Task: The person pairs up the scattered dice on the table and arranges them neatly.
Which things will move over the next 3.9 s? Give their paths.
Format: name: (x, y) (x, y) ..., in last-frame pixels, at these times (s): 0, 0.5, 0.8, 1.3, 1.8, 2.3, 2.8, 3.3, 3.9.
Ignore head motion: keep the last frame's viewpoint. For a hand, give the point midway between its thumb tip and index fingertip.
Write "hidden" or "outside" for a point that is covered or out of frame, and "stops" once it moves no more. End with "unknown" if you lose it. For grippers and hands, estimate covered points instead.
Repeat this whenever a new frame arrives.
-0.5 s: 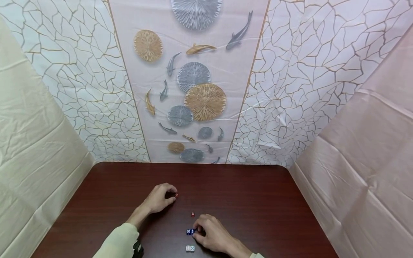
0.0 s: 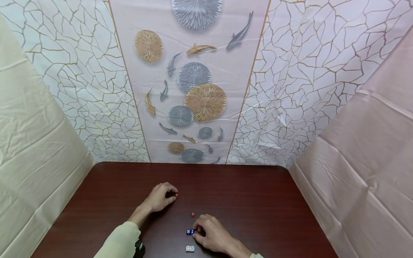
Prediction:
small red die: (177, 195) (177, 195) (177, 196) (176, 197) (178, 206) (184, 214) (188, 219) stops
left hand: (181, 194) (181, 195) (181, 195) (181, 197) (183, 204) (189, 213) (193, 218) stops

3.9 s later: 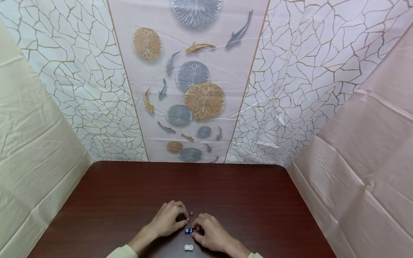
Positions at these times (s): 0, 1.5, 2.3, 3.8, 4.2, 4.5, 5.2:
right hand: (196, 230) (198, 212) (196, 212) (197, 219) stops

